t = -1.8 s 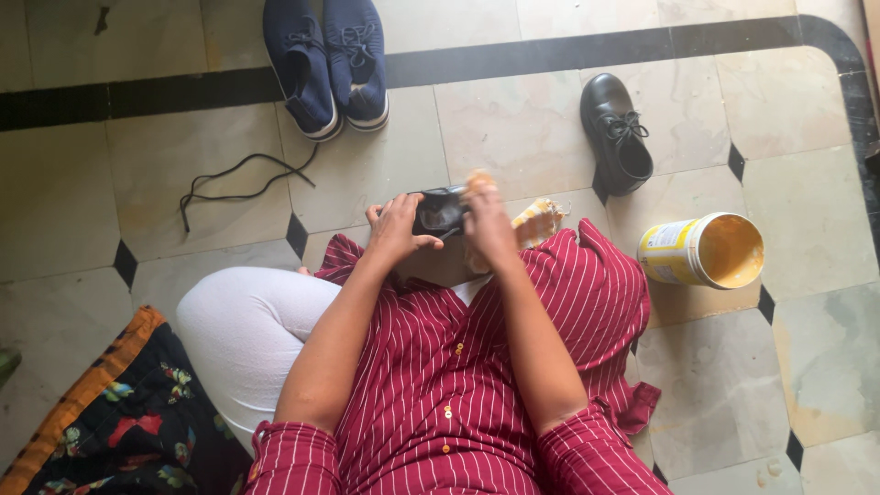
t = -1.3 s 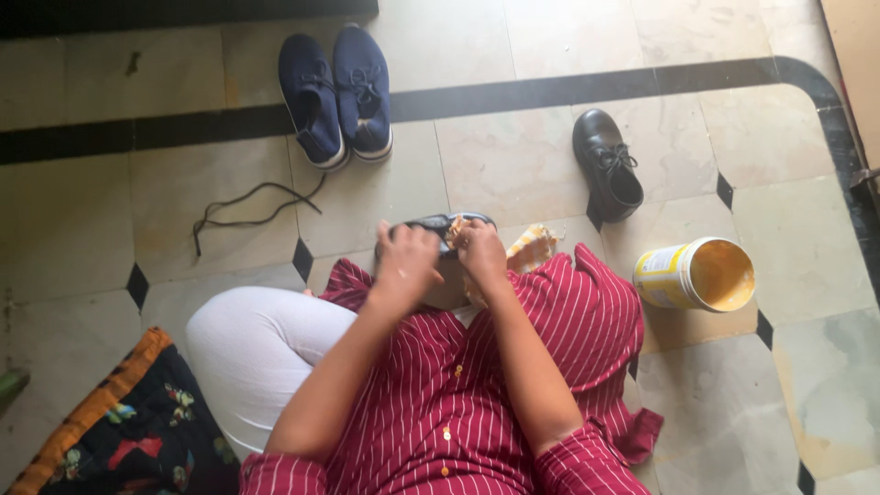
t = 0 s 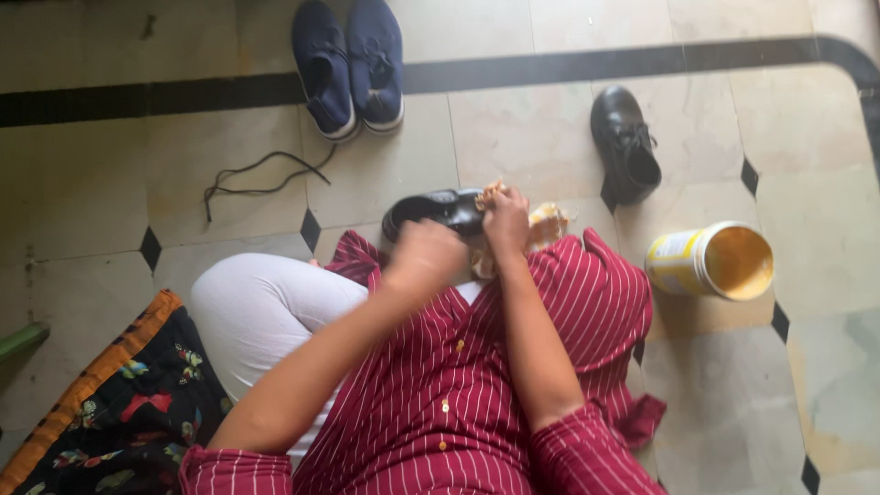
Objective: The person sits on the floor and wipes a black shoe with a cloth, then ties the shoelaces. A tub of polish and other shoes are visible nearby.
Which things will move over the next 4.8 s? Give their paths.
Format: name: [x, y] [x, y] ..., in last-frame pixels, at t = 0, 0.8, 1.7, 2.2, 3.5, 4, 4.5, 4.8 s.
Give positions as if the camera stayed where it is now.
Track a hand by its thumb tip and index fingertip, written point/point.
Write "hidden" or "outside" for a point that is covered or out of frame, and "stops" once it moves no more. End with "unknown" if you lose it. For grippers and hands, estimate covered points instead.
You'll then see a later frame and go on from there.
black leather shoe without laces: [440, 213] [433, 211] [441, 203] [442, 197] [436, 188] [416, 198] [420, 195] [416, 202]
yellow and white checked cloth: [536, 226] [523, 230] [491, 238] [505, 232] [507, 229] [495, 236] [502, 235] [512, 229]
left hand: [428, 255]/[428, 251] [419, 246]/[416, 234] [424, 229]/[418, 228] [407, 227]/[417, 208] [410, 224]/[417, 202] [387, 195]/[402, 197] [400, 203]/[403, 198] [401, 208]/[402, 197]
right hand: [492, 211]/[487, 202] [465, 217]/[451, 206] [496, 198]/[498, 174] [413, 234]/[406, 219] [419, 225]/[406, 198] [395, 262]/[375, 266] [413, 239]/[403, 234] [434, 213]/[429, 210]

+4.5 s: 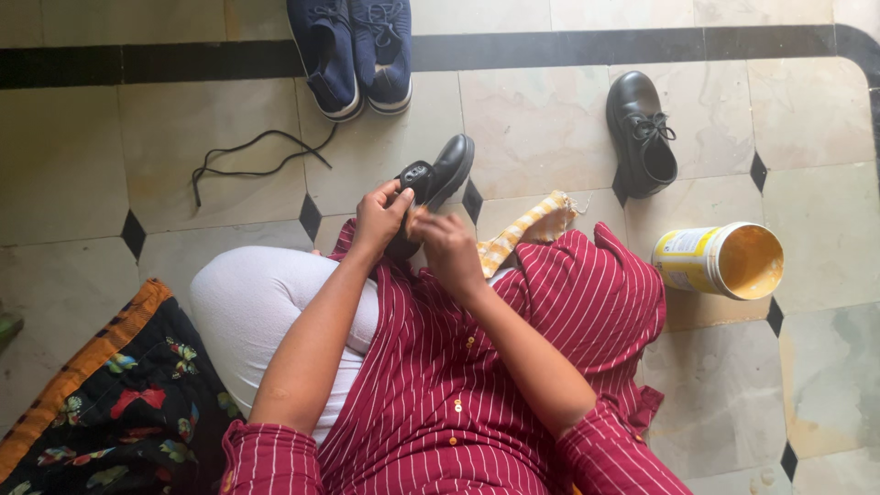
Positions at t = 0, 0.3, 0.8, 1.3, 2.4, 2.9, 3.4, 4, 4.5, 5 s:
black leather shoe without laces: [430, 184] [425, 193] [436, 192] [432, 195] [426, 191] [434, 192] [423, 194] [427, 209] [426, 193] [431, 188]
yellow and white checked cloth: [520, 231] [529, 223] [535, 221] [538, 218] [534, 218] [535, 218] [520, 228] [533, 222] [521, 229] [520, 226]
left hand: [409, 193]/[411, 187] [409, 198]/[410, 186] [414, 213]/[424, 204] [408, 218]/[421, 211] [410, 219]/[419, 213] [420, 205]/[409, 208] [405, 191]/[407, 197] [410, 199]/[408, 205] [406, 193]/[409, 204] [407, 189]/[407, 208]
right hand: [425, 234]/[415, 228] [446, 205]/[441, 202] [495, 183]/[480, 161] [499, 200]/[491, 183] [465, 220]/[445, 205] [489, 190]/[493, 171] [431, 231]/[415, 221] [470, 185]/[463, 181] [419, 263]/[399, 261] [418, 236]/[403, 224]

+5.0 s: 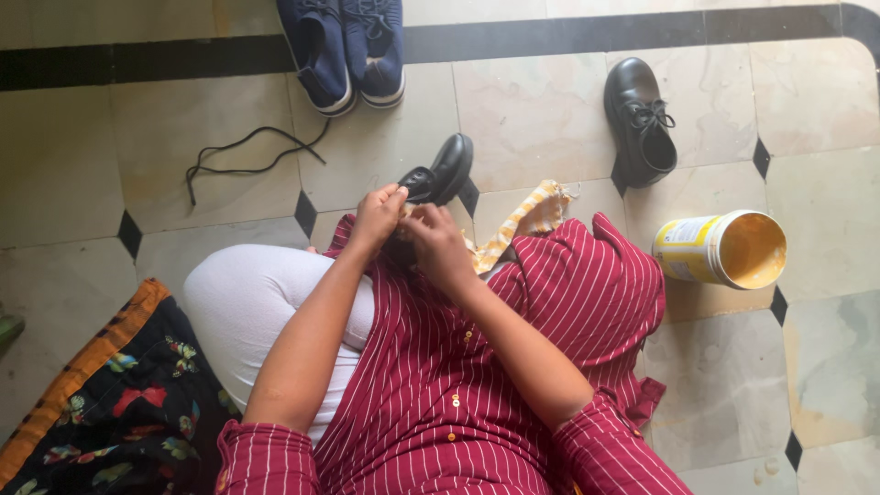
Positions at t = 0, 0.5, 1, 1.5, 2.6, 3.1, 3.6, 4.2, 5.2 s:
black leather shoe without laces: [430, 184] [443, 188] [452, 224] [443, 219] [431, 197] [426, 179] [434, 205] [410, 194] [402, 183]
yellow and white checked cloth: [520, 223] [519, 222] [510, 233] [545, 192] [543, 181] [488, 193] [524, 182] [510, 187] [491, 175]
left hand: [406, 185]/[406, 204] [416, 185]/[407, 209] [426, 197]/[428, 205] [438, 207]/[434, 207] [409, 184]/[411, 190] [410, 178]/[412, 186] [414, 189]/[416, 198] [386, 171]/[392, 183] [360, 159]/[376, 171]
right hand: [418, 233]/[402, 221] [414, 242]/[398, 227] [487, 217]/[485, 203] [475, 194]/[470, 182] [485, 176]/[480, 165] [411, 235]/[399, 219] [461, 184]/[449, 177] [436, 217]/[428, 216] [441, 197]/[436, 192]

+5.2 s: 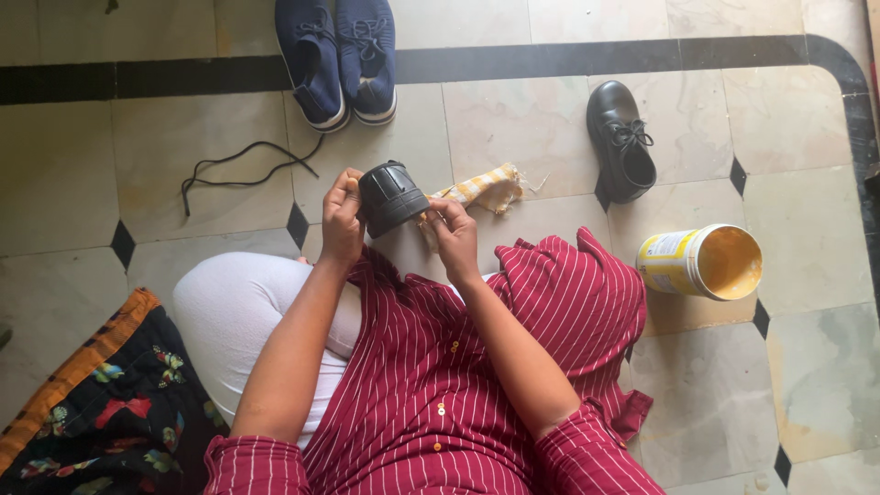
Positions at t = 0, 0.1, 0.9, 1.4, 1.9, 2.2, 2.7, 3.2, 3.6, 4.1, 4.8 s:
black leather shoe without laces: [392, 199] [393, 199] [384, 192] [394, 203] [381, 201] [402, 208] [395, 203] [382, 195] [393, 191] [372, 187] [369, 184]
yellow and white checked cloth: [478, 191] [479, 190] [472, 184] [482, 185] [478, 197] [441, 200] [477, 204] [476, 226] [467, 210] [474, 226] [472, 218]
left hand: [351, 176]/[367, 187] [353, 176]/[368, 188] [373, 185]/[375, 191] [384, 193]/[387, 197] [353, 187]/[361, 181] [401, 204]/[398, 181] [390, 197]/[389, 172] [361, 178]/[362, 159] [388, 179]/[398, 177] [351, 173]/[362, 176] [353, 176]/[359, 168]
right hand: [431, 213]/[426, 209] [429, 211]/[423, 205] [443, 211]/[449, 185] [414, 202]/[405, 175] [428, 226]/[418, 215] [449, 190]/[447, 167] [418, 218]/[413, 190] [418, 253]/[404, 234] [423, 204]/[413, 184] [409, 255]/[392, 213] [413, 245]/[397, 196]

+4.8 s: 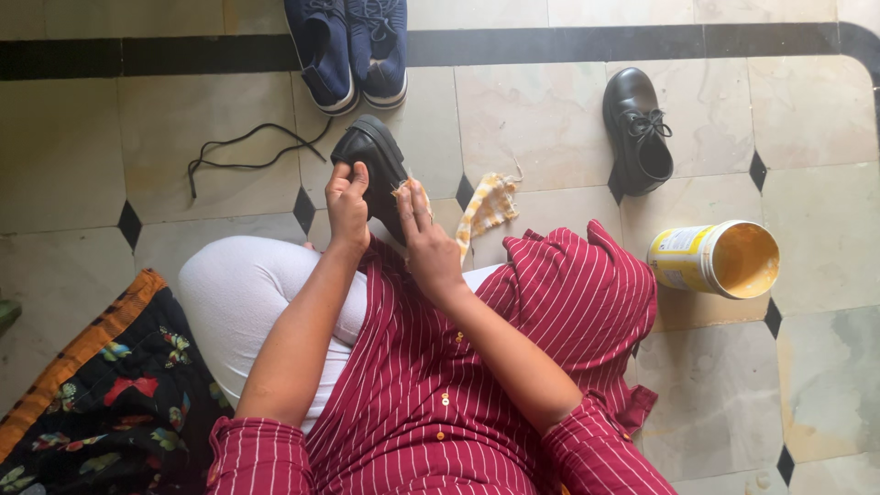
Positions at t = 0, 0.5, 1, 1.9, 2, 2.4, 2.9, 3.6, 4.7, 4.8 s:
black leather shoe without laces: [378, 172] [379, 174] [411, 178] [417, 188] [420, 191] [425, 198] [422, 210] [425, 207] [430, 214] [430, 215]
yellow and white checked cloth: [483, 210] [480, 219] [485, 216] [487, 223] [490, 220] [488, 232] [480, 241] [494, 239] [499, 247] [499, 247]
left hand: [362, 163]/[368, 155] [353, 165]/[361, 163] [406, 203]/[414, 186] [417, 205]/[402, 174] [411, 204]/[407, 170] [415, 213]/[420, 178] [402, 192]/[407, 173] [418, 213]/[418, 202] [409, 223]/[426, 205] [410, 224]/[428, 207]
right hand: [422, 236]/[407, 186] [423, 248]/[418, 205] [420, 270]/[412, 222] [425, 284]/[420, 237] [434, 277]/[433, 235] [426, 285]/[418, 264] [431, 253]/[433, 250] [420, 259]/[436, 225] [432, 270]/[439, 233] [430, 261]/[438, 224]

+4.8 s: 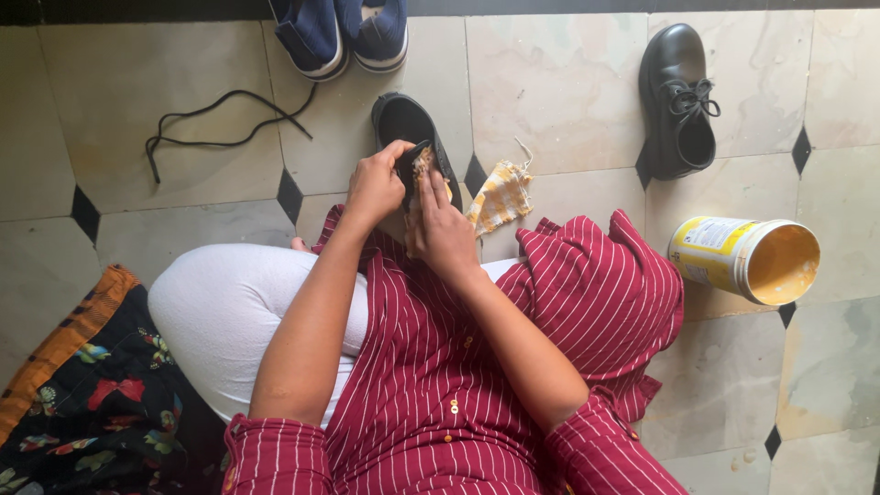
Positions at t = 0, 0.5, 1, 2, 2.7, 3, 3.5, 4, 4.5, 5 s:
black leather shoe without laces: [415, 157] [416, 159] [415, 158] [417, 159] [419, 163] [421, 163] [410, 142] [419, 157] [428, 174] [429, 173]
yellow and white checked cloth: [496, 201] [499, 203] [498, 205] [507, 206] [513, 212] [489, 215] [496, 204] [488, 210] [519, 227] [544, 209]
left hand: [390, 168]/[412, 147] [394, 170]/[416, 146] [390, 169]/[417, 132] [399, 175]/[419, 137] [390, 166]/[408, 124] [391, 165]/[408, 127] [396, 158]/[413, 128] [395, 161]/[412, 133] [403, 162]/[416, 137] [413, 161]/[417, 140]
right hand: [416, 215]/[425, 171] [419, 227]/[428, 183] [435, 240]/[427, 190] [440, 244]/[420, 193] [434, 284]/[443, 272] [472, 232]/[465, 201] [406, 228]/[413, 164] [414, 246]/[425, 205] [533, 227]/[539, 215] [571, 186]/[590, 148]

